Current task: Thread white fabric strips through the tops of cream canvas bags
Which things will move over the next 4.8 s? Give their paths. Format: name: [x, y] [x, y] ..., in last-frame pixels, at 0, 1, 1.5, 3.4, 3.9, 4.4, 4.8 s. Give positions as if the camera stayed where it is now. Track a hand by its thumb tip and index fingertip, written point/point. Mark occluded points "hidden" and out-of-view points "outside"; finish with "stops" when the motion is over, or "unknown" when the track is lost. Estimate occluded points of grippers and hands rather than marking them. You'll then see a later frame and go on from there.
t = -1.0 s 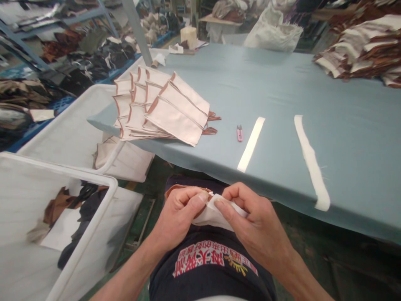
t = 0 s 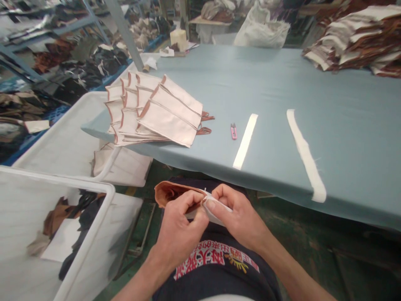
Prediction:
cream canvas bag with brown lining: [191, 206] [205, 236] [198, 232] [152, 229] [53, 173] [111, 165] [111, 165]
white fabric strip: [216, 209] [230, 243] [215, 253] hidden [41, 136] hidden hidden
cream canvas bag with brown lining: [174, 113] [174, 113] [174, 113] [174, 113] [174, 113] [174, 113] [173, 121]
left hand: [203, 207]/[211, 211] [199, 208]/[206, 217] [188, 207]/[199, 210] [184, 244]/[164, 257] outside [99, 109]/[103, 108] [162, 100]/[162, 99]
right hand: [205, 202]/[214, 209] [212, 207]/[197, 192] [204, 208]/[217, 210] unknown

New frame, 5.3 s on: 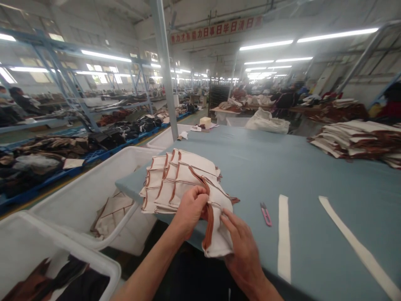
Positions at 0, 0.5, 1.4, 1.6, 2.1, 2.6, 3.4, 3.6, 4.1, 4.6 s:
cream canvas bag with brown lining: [216, 216] outside outside outside outside outside outside outside outside outside
left hand: [210, 194]/[208, 198] outside/[269, 300] outside outside outside outside outside outside outside [282, 288]/[275, 287]
right hand: [225, 239]/[220, 221] outside outside outside outside outside outside outside outside [289, 272]/[288, 269]

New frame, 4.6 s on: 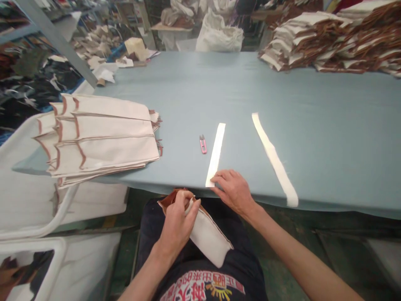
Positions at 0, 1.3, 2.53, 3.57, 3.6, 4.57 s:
cream canvas bag with brown lining: [204, 230] [211, 223] [208, 226] [210, 224] [210, 225] [208, 287]
white fabric strip: [216, 154] [216, 154] [217, 154] [255, 80] [255, 74] [204, 226]
left hand: [198, 200]/[194, 201] [209, 188]/[210, 183] [207, 193]/[211, 184] [207, 195]/[212, 189] [207, 194]/[212, 188] [216, 259]/[210, 200]
right hand: [211, 185]/[211, 183] [218, 178]/[217, 184] [224, 158]/[224, 165] [270, 53]/[258, 73] [268, 55]/[255, 73] [224, 223]/[217, 222]

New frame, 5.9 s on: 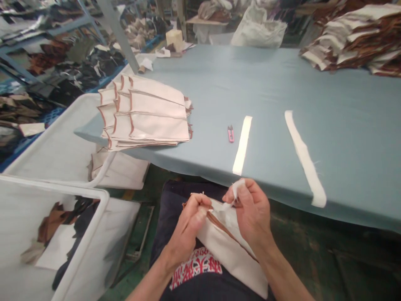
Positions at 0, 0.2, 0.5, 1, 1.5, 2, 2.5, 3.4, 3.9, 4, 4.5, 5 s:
cream canvas bag with brown lining: [227, 242] [220, 241] [220, 239] [214, 225] [207, 223] [191, 218] [194, 215] [213, 224] [227, 234] [228, 243] [207, 239] [208, 234]
white fabric strip: [233, 201] [229, 206] [227, 221] [226, 222] [217, 214] [208, 215] [211, 216] [222, 228] [241, 244] [244, 255] [214, 261] [208, 264]
left hand: [211, 209]/[215, 206] [190, 205]/[197, 225] [207, 218]/[201, 234] [210, 215]/[220, 224] [201, 211]/[216, 215] [203, 212]/[209, 218] [204, 209]/[212, 219] [208, 207]/[211, 222] [213, 201]/[219, 216] [214, 202]/[220, 217] [199, 209]/[206, 215] [195, 220]/[211, 220]
right hand: [235, 185]/[230, 195] [228, 194]/[226, 201] [226, 209]/[228, 221] [229, 217]/[231, 233] [218, 208]/[219, 218] [207, 206]/[210, 215] [210, 207]/[212, 216] [216, 202]/[222, 213] [230, 194]/[225, 183] [224, 204]/[218, 190] [211, 210]/[230, 217] [206, 211]/[213, 219]

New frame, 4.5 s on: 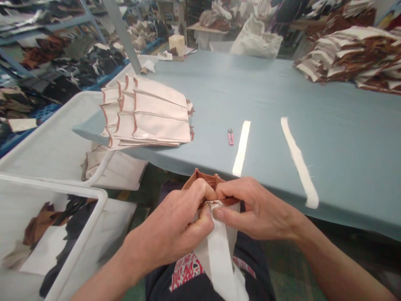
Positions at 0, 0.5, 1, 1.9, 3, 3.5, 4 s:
cream canvas bag with brown lining: [213, 234] [213, 230] [217, 237] [215, 244] [215, 240] [212, 260] [213, 250]
white fabric strip: [221, 255] [213, 259] [231, 267] [224, 281] [181, 273] [178, 281] [183, 269]
left hand: [205, 206]/[212, 212] [200, 217]/[216, 216] [214, 206]/[204, 231] [232, 230]/[194, 235] [179, 209]/[171, 211] [209, 215]/[216, 223] [210, 211]/[210, 222]
right hand: [216, 207]/[234, 214] [211, 209]/[216, 217] [231, 221]/[239, 233] [217, 226]/[227, 236] [229, 216]/[232, 225] [222, 214]/[235, 224] [216, 213]/[230, 214]

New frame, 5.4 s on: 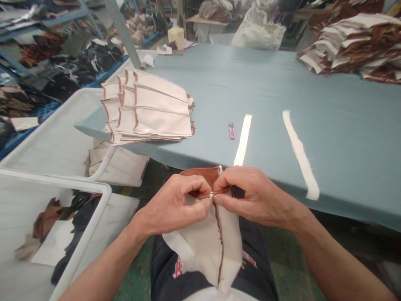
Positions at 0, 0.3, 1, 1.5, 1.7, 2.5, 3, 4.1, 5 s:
cream canvas bag with brown lining: [210, 234] [213, 232] [221, 230] [224, 232] [223, 232] [206, 236] [206, 236] [219, 231] [215, 229]
white fabric strip: [179, 246] [183, 244] [191, 239] [194, 240] [191, 244] [172, 250] [175, 247] [188, 247] [180, 258]
left hand: [205, 200]/[206, 208] [206, 199]/[211, 207] [213, 198]/[217, 208] [219, 200]/[222, 212] [229, 216]/[216, 220] [197, 198]/[198, 207] [198, 203]/[210, 202] [208, 202]/[212, 204] [220, 206]/[210, 218]
right hand: [218, 193]/[223, 200] [219, 193]/[225, 199] [224, 197]/[228, 199] [224, 202]/[234, 202] [223, 207]/[234, 209] [217, 200]/[221, 204] [211, 207]/[213, 206] [222, 201]/[223, 209] [227, 207]/[237, 215]

